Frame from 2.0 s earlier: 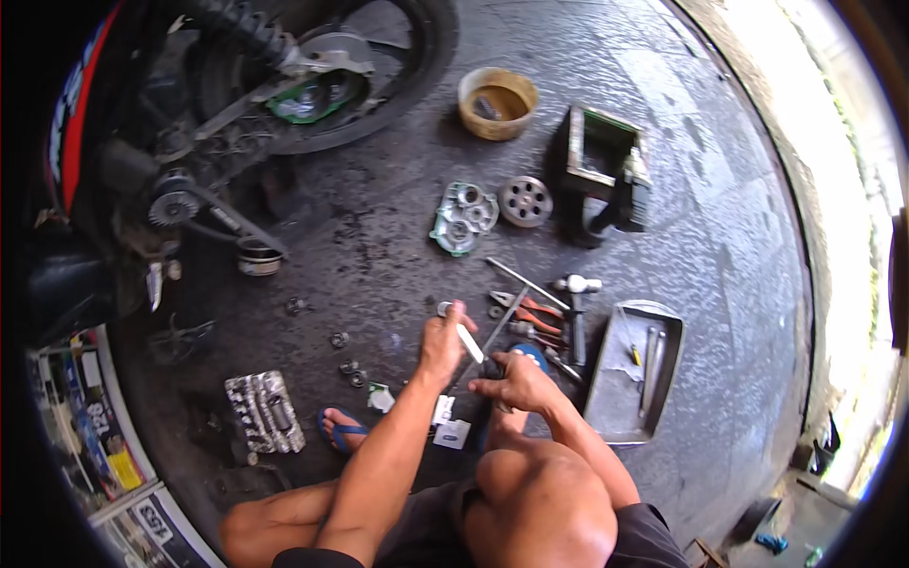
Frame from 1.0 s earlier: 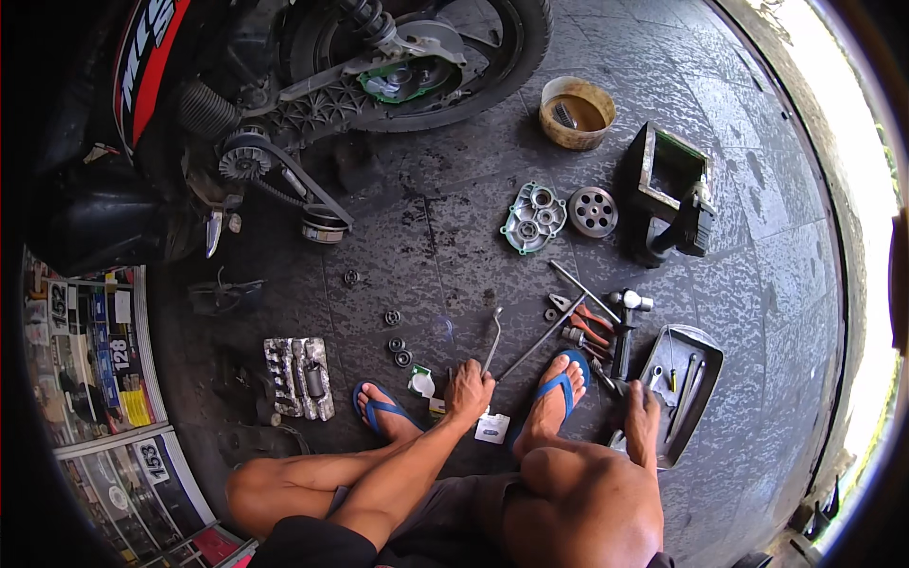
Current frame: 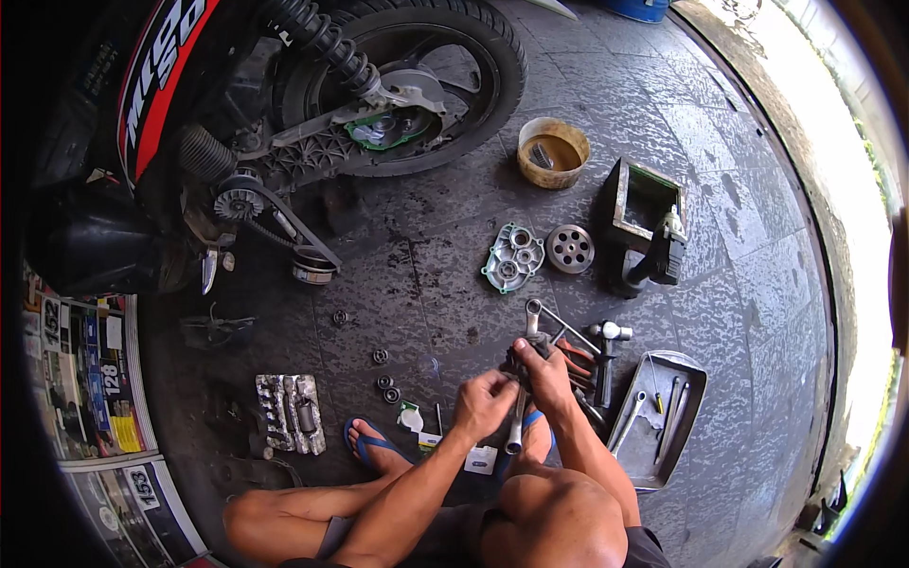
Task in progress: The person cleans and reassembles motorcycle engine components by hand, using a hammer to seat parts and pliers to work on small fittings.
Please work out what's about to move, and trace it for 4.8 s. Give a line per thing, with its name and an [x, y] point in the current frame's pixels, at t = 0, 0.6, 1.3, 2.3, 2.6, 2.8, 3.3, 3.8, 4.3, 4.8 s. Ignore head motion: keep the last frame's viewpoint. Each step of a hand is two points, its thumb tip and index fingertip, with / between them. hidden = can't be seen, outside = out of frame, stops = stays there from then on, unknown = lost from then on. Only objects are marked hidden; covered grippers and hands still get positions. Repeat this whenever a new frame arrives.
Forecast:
long offset ring wrench: [524, 378] [538, 359] [663, 422] stops
dark cleaning rag: [528, 355] [583, 413] [673, 468] [501, 403] [526, 389] [534, 388] [528, 370] [529, 383] [561, 412] [574, 395]
L-shaped hex key: [439, 419] [439, 413] [440, 408] [475, 383] [485, 386] [498, 396] [552, 345] [548, 349] [468, 312] [478, 268]
left hand: [512, 384]/[508, 384] [512, 295]/[517, 322] [447, 415]/[432, 416] [472, 373]/[468, 379] [472, 385]/[468, 385] [484, 399]/[476, 400] [516, 393]/[506, 395] [510, 376]/[508, 379] [458, 282]/[456, 298] [573, 392]/[569, 386]
right hand: [519, 340]/[518, 350] [571, 420]/[560, 412] [665, 456]/[669, 461] [484, 416]/[500, 419] [516, 399]/[528, 388] [524, 402]/[533, 389] [538, 355]/[518, 359] [514, 385]/[525, 385] [549, 414]/[559, 415] [594, 368]/[581, 379]

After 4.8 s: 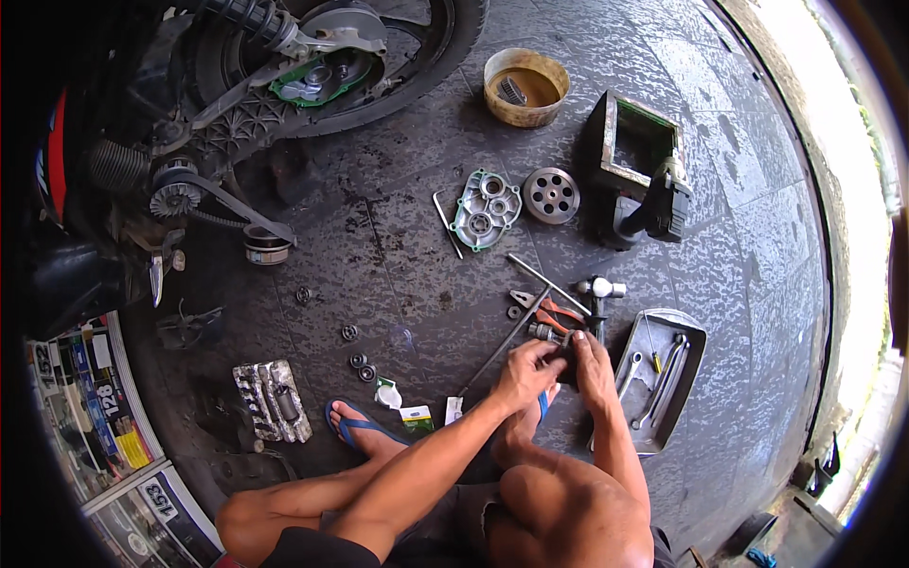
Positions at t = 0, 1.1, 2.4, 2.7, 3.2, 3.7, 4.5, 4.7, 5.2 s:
dark cleaning rag: [564, 361] [627, 297] stops
steel ball bearing: [366, 373] [366, 373] [366, 373] [366, 373] [367, 373] [353, 394] [300, 473] [267, 534] [265, 534]
small yellow-handled screwdriver: [656, 361] [656, 361] [656, 361] [656, 361] [656, 361] [656, 361] [589, 441] [553, 475] outside
left hand: [562, 361]/[557, 352] [476, 354]/[470, 354] [470, 400]/[466, 401] [429, 397]/[422, 399] [383, 366]/[359, 367] [390, 365]/[395, 364] [310, 414]/[361, 406] [292, 458]/[351, 466] [293, 464]/[352, 470]
right hand: [584, 332]/[571, 342] [542, 350]/[551, 320] [584, 389]/[591, 396] [567, 376]/[573, 382] [575, 380]/[579, 383] [618, 381]/[623, 377] [707, 365]/[696, 302] [451, 553]/[390, 508] [394, 530]/[356, 490]

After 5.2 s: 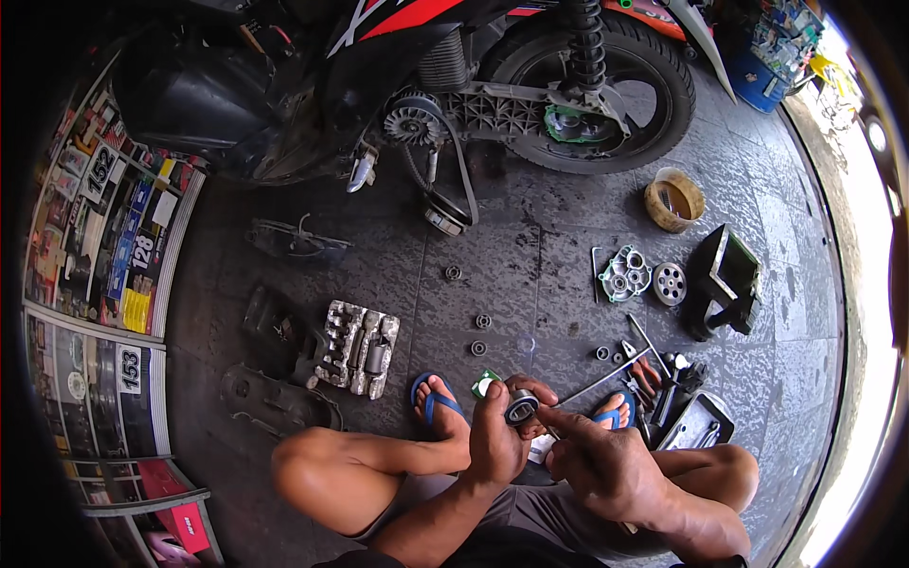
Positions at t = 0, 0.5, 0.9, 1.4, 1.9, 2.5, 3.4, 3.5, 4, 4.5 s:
steel ball bearing: [521, 409] [538, 409] [536, 398] [526, 398] [538, 397] [525, 392] [527, 398] [527, 398] [529, 403] [521, 405]
small yellow-handled screwdriver: [589, 480] [619, 468] [598, 479] [562, 433] [588, 445] [577, 426] [590, 469] [590, 469] [585, 476] [553, 476]
left hand: [487, 380]/[544, 399] [507, 380]/[555, 401] [505, 375]/[545, 392] [501, 385]/[533, 389] [518, 371]/[550, 392] [500, 370]/[533, 377] [507, 372]/[533, 386] [508, 374]/[536, 389] [510, 380]/[534, 394] [495, 386]/[523, 393]
right hand: [566, 458]/[550, 414] [586, 454]/[561, 414] [558, 444]/[551, 407] [541, 423]/[546, 394] [563, 408]/[560, 385] [556, 419]/[553, 390] [561, 437]/[543, 403] [560, 433]/[542, 406] [546, 426]/[537, 411] [539, 418]/[539, 397]

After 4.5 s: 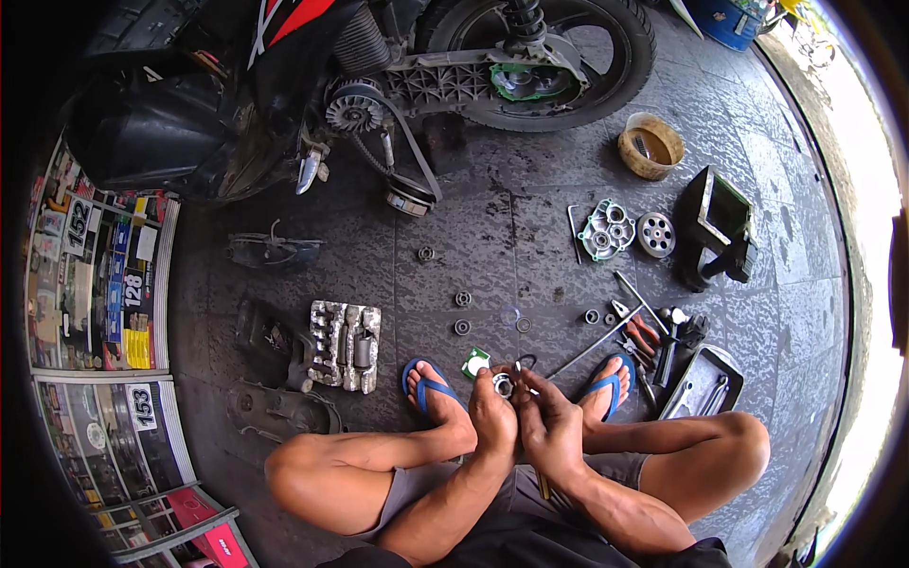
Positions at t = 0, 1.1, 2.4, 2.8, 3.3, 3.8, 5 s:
steel ball bearing: [503, 385] [541, 367] [537, 355] [552, 361] [533, 369] [551, 372] [565, 401]
steel geared shaft: [645, 388] hidden [611, 363] [590, 363] [581, 365] [611, 376] [601, 391]
black bearing seal ring: [527, 362] [499, 317] stops
left hand: [476, 367]/[506, 371] [518, 341]/[553, 367] [509, 340]/[554, 346] [555, 364]/[551, 345] [561, 380]/[534, 344] [582, 386]/[546, 356] [591, 410]/[557, 388]
right hand: [524, 397]/[521, 374] [637, 375]/[641, 375] [651, 373]/[661, 362] [622, 374]/[623, 364] [618, 372]/[615, 360] [637, 390]/[660, 368] [606, 398]/[622, 376]

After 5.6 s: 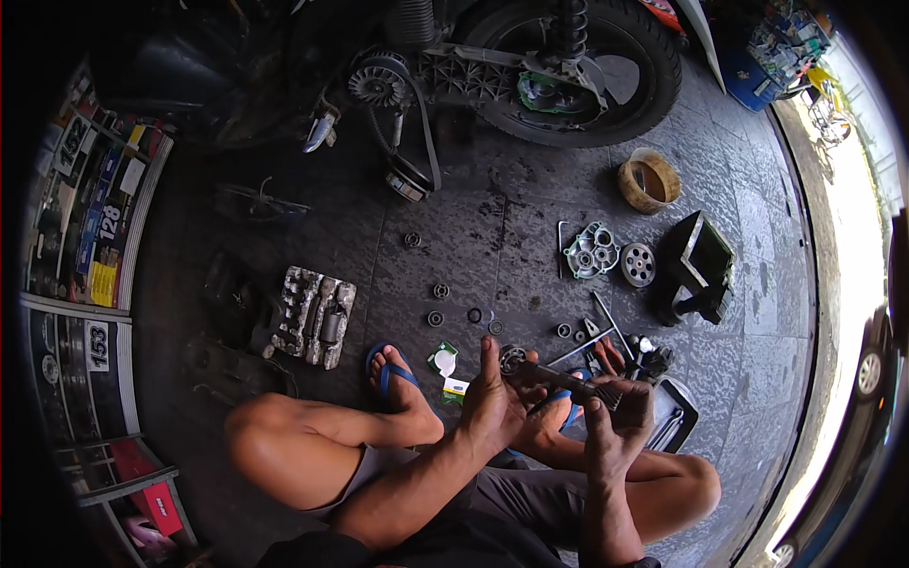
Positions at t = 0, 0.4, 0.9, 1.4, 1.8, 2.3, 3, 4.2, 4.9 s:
steel ball bearing: [511, 361] [516, 367] [522, 373] [536, 385] [547, 399] [563, 418] [527, 409] [509, 425] [522, 420]
steel geared shaft: [568, 383] [549, 391] [549, 392] [521, 370] [529, 374] [542, 375] [559, 384] [534, 436] [548, 431]
left hand: [479, 340]/[527, 357] [484, 345]/[532, 359] [489, 348]/[536, 361] [516, 361]/[545, 376] [534, 398]/[557, 408] [567, 428]/[569, 399] [534, 421]/[535, 386] [520, 448]/[514, 410] [522, 446]/[528, 404]
right hand: [589, 401]/[611, 386] [551, 415]/[580, 399] [543, 417]/[573, 400] [530, 414]/[556, 389] [599, 418]/[558, 402] [646, 406]/[597, 392] [607, 363]/[596, 368] [586, 439]/[577, 445] [583, 451]/[596, 439]

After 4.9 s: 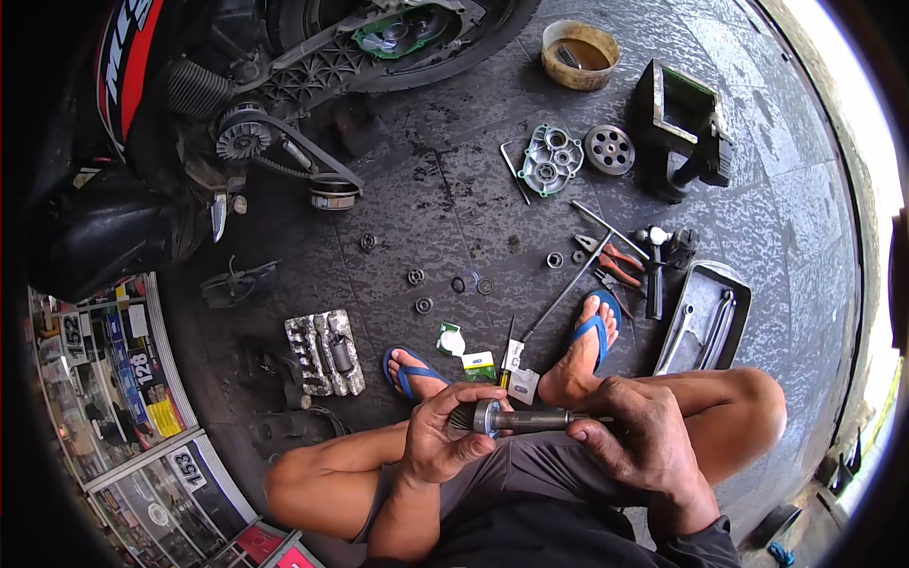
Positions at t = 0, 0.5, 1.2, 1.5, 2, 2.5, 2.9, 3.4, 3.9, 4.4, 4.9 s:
steel ball bearing: [486, 417] [486, 413] [461, 382] [459, 382] [461, 389] [461, 400] [457, 402] [457, 400] [479, 422] [458, 435] [457, 428]
steel geared shaft: [523, 420] [522, 415] [502, 361] [497, 358] [495, 366] [476, 399] [476, 406] [482, 398] [499, 406] [486, 416] [492, 401]
left hand: [491, 448]/[499, 389] [493, 441]/[499, 385] [447, 388]/[468, 355] [439, 372]/[462, 359] [445, 372]/[462, 364] [444, 384]/[463, 373] [439, 388]/[461, 375] [441, 387]/[460, 372] [510, 422]/[515, 399] [495, 429]/[495, 398] [495, 426]/[493, 394]
right hand: [571, 434]/[588, 413] [579, 429]/[584, 403] [606, 283]/[619, 288] [607, 267]/[617, 276] [508, 341]/[522, 350] [481, 375]/[495, 384] [494, 386]/[495, 389] [484, 430]/[489, 386] [497, 426]/[496, 398] [486, 441]/[485, 406] [523, 404]/[512, 380]

